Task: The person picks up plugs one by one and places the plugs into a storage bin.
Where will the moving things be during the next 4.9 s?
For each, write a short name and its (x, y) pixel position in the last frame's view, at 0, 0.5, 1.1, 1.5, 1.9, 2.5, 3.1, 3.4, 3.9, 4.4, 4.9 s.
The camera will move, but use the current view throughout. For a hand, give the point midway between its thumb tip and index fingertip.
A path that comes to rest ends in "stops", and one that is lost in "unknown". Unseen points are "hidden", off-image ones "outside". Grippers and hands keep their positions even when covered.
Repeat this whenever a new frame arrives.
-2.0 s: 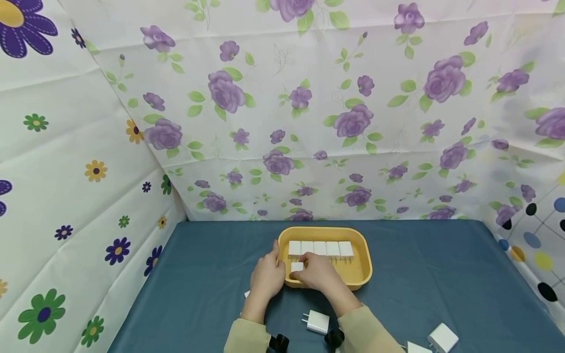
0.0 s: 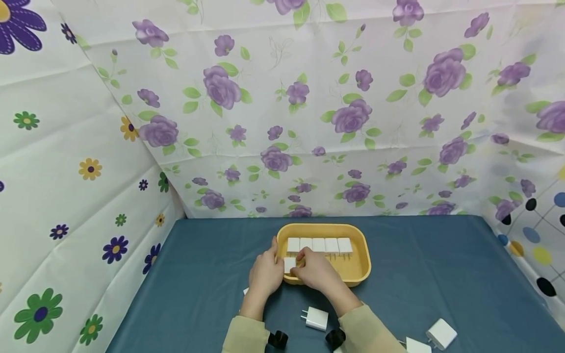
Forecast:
white charger plug: (442, 333) (442, 333) (442, 333) (442, 333) (442, 333) (442, 333) (442, 333) (442, 333) (438, 331) (433, 317) (428, 306)
right hand: (290, 263) (291, 264) (290, 260) (289, 256) (295, 254) (330, 258) (389, 291) (406, 307) (423, 327) (412, 313) (413, 300)

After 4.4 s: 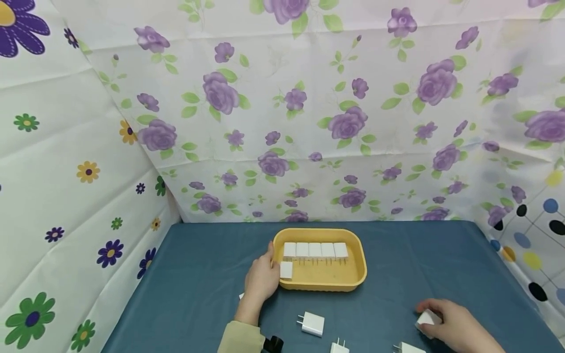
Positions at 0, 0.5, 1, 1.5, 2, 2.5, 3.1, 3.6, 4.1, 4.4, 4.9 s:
white charger plug: (428, 321) (423, 310) (400, 300) (359, 290) (333, 271) (321, 268) (306, 263) (307, 267) (305, 268) (303, 269) (300, 270)
right hand: (407, 317) (408, 305) (388, 290) (349, 282) (324, 266) (312, 260) (299, 260) (300, 267) stops

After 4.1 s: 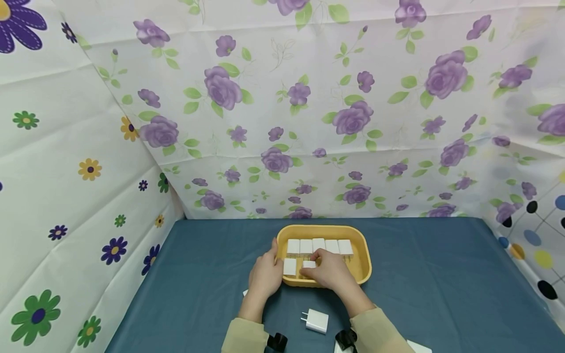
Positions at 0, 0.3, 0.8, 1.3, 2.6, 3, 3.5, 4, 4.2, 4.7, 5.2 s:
right hand: (301, 264) (301, 264) (301, 263) (302, 263) (303, 264) (302, 264) (303, 264) (302, 265) (305, 265) (335, 263) (371, 277)

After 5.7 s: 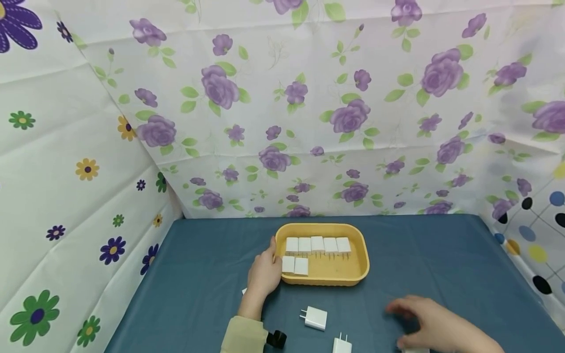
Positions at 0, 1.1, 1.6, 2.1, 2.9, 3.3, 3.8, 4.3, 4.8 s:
white charger plug: (415, 350) (406, 342) (406, 342) (404, 344) (401, 340) (395, 334) (389, 322) (375, 311) (358, 298)
right hand: (382, 318) (388, 321) (389, 341) (388, 339) (389, 339) (377, 327) (371, 316) (361, 307) (346, 291)

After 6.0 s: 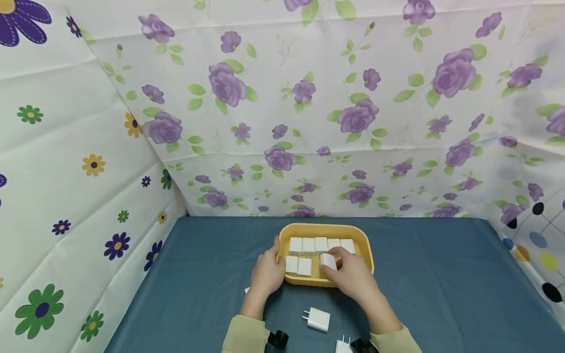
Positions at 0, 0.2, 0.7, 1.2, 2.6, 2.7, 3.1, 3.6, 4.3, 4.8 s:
white charger plug: (328, 262) (324, 264) (319, 267) stops
white charger plug: (343, 347) (343, 347) (343, 347) (343, 347) (343, 347) (343, 347) (345, 350) (346, 352) (343, 313) (340, 251)
right hand: (320, 257) (316, 260) (314, 263) (313, 264) (324, 334) (327, 343) outside outside (337, 305) (333, 247)

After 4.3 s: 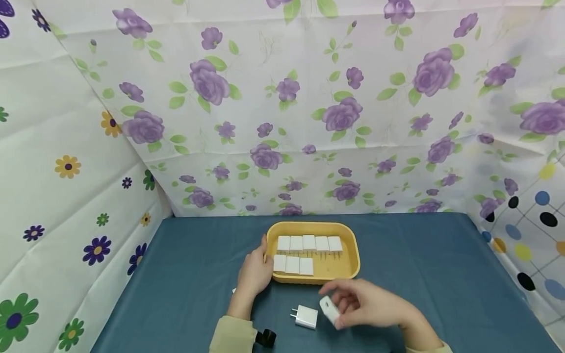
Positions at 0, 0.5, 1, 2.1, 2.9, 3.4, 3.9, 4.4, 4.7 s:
white charger plug: (330, 310) (327, 248) (321, 257) (322, 262) (319, 265) stops
right hand: (324, 303) (320, 245) (313, 253) (311, 258) (312, 258) (312, 257) (313, 254) (306, 256) (300, 260)

